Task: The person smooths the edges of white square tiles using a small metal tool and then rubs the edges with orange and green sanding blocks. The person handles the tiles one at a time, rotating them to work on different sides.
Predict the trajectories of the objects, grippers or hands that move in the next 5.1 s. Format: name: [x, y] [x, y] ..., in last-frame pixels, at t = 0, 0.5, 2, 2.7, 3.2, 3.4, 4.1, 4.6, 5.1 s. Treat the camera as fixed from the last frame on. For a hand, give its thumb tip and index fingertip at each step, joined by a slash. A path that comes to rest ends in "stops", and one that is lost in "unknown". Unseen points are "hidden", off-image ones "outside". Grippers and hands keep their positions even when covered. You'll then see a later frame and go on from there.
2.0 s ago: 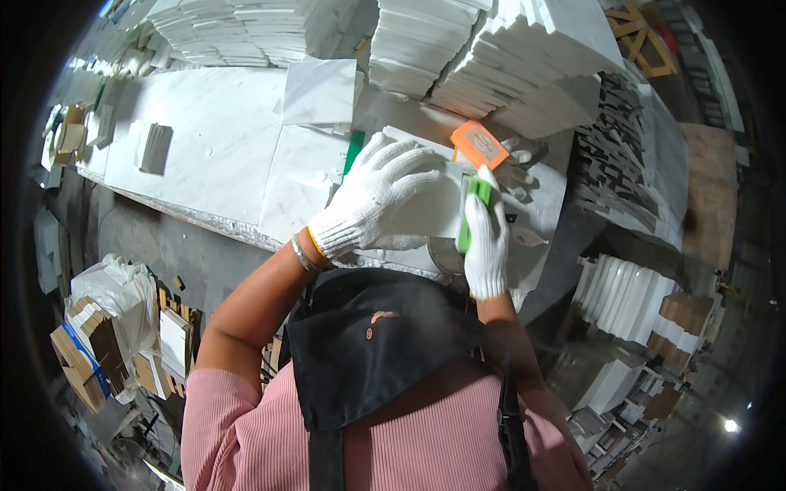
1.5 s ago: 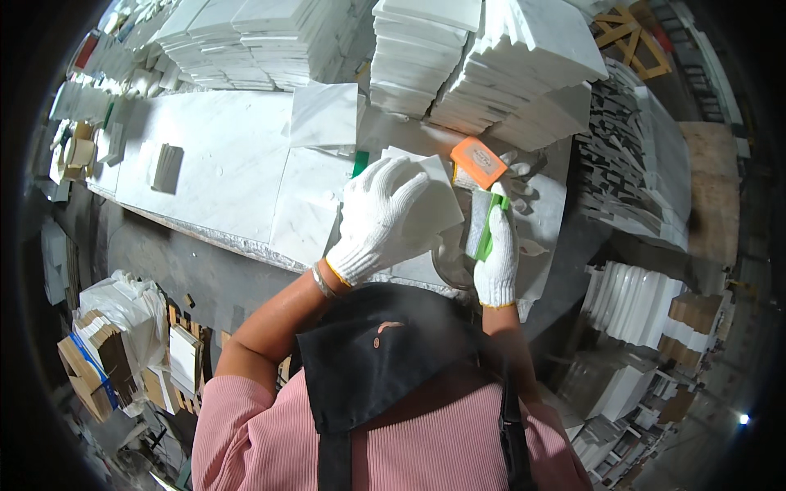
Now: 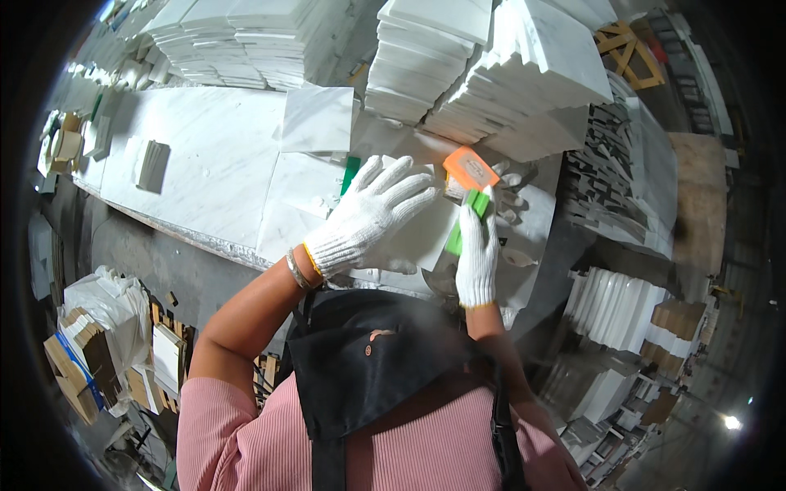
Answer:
green sanding block: [468, 220] [457, 241] [485, 171] stops
small metal blade tool: hidden hidden hidden hidden hidden hidden [461, 278] [489, 233] [435, 220]
left hand: [404, 267]/[434, 190] [406, 266]/[433, 191] [404, 264]/[425, 174] [404, 261]/[405, 173] [404, 274]/[417, 201] [413, 253]/[420, 213] [410, 237]/[414, 203] [410, 240]/[415, 208] [409, 241]/[412, 213]
right hand: [460, 222]/[482, 197] [453, 231]/[489, 200] [445, 187]/[449, 174] [435, 232]/[450, 188] [461, 213]/[456, 202] [474, 219]/[461, 208] [463, 290]/[472, 280] [512, 249]/[506, 221] [478, 230]/[445, 202]

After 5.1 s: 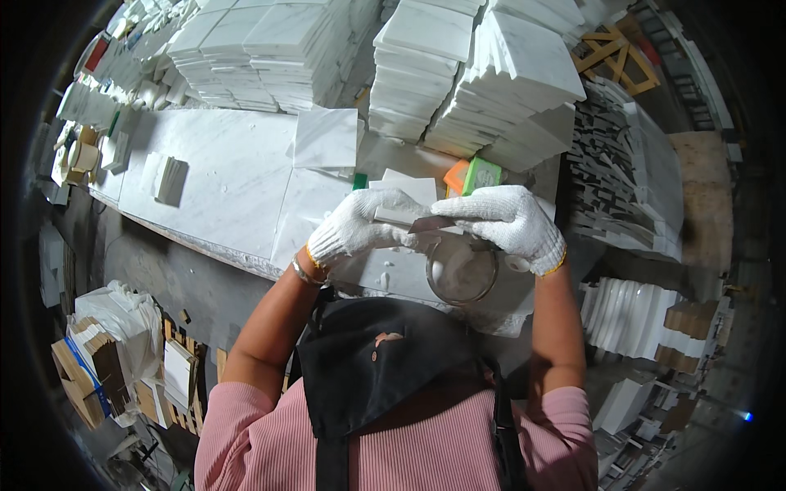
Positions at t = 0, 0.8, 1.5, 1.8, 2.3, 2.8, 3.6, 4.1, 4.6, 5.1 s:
white square tile: [405, 220] [407, 224] [409, 219] [409, 219] [411, 222] [405, 216] [407, 262] [405, 213] stops
small metal blade tool: [434, 223] [443, 231] [441, 228] [439, 223] [434, 207] [405, 218] hidden hidden [434, 212] [438, 215]
left hand: [411, 244]/[414, 220] [413, 245]/[418, 222] [415, 240]/[421, 215] [410, 243]/[415, 218] [411, 241]/[413, 218] [411, 238]/[413, 215] [412, 216]/[433, 221] [395, 241]/[392, 201] [404, 228]/[415, 207] [408, 230]/[413, 208]
right hand: [474, 231]/[442, 206] [474, 237]/[450, 215] [470, 235]/[447, 210] [469, 231]/[451, 206] [455, 233]/[447, 204] [435, 244]/[431, 212] [453, 285]/[433, 262] [432, 235]/[425, 226] [467, 221]/[448, 196] [468, 230]/[455, 208]

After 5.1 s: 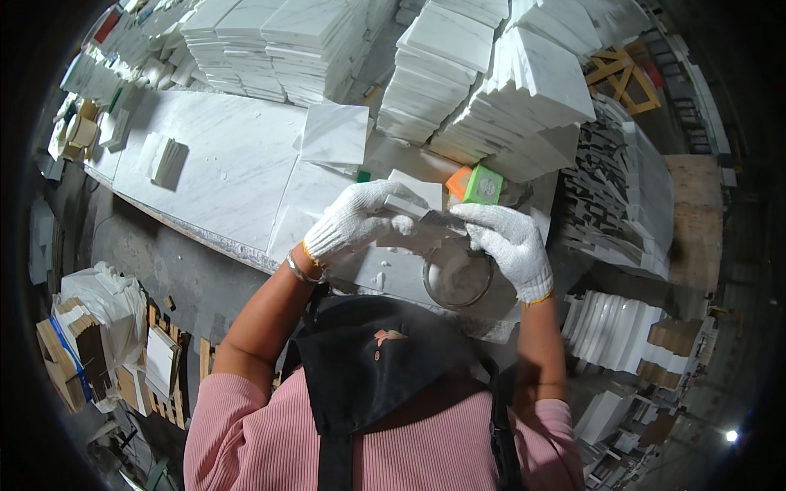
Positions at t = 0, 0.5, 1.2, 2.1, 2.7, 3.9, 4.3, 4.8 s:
white square tile: [413, 214] [424, 220] [397, 237] [415, 255] [414, 241] [450, 233] [447, 239] [420, 235]
small metal blade tool: [443, 220] [457, 206] hidden hidden hidden [449, 306] stops
left hand: [411, 232]/[417, 210] [414, 229]/[418, 205] [385, 214]/[397, 203] [394, 237]/[406, 223] [394, 233]/[406, 214] [408, 287]/[422, 251] [382, 262]/[398, 232] [406, 228]/[412, 193]
right hand: [470, 236]/[459, 214] [465, 233]/[463, 205] [475, 290]/[476, 276] [481, 208]/[473, 186] [455, 265]/[447, 249] [485, 241]/[477, 224] [485, 241]/[473, 226] [473, 200]/[445, 200]

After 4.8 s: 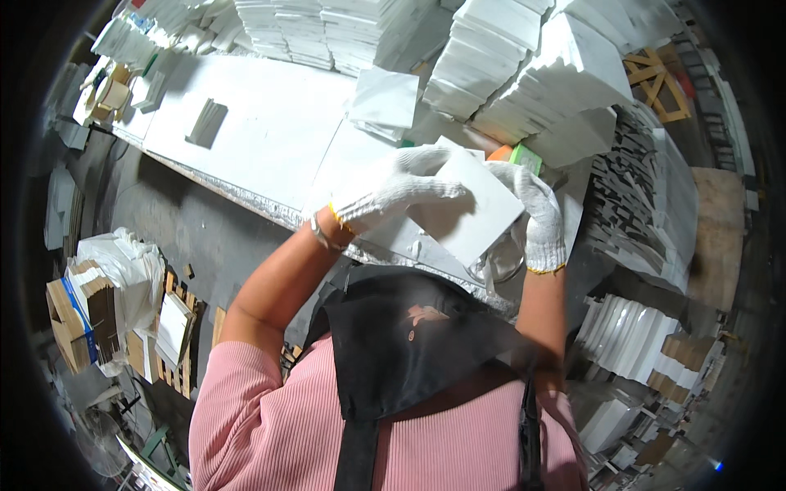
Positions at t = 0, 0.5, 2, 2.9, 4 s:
white square tile: [464, 203] [470, 193] [460, 253] [464, 258] [471, 258]
small metal blade tool: [489, 275] hidden hidden [506, 259] [515, 262]
left hand: [455, 189]/[460, 160] [448, 198]/[455, 181] [461, 249]/[464, 246] [466, 249]/[469, 245] [478, 250]/[479, 255]
right hand: [518, 173]/[489, 173] [503, 222]/[499, 203] [490, 289]/[496, 277] [512, 275]/[511, 263] [517, 280]/[525, 268]

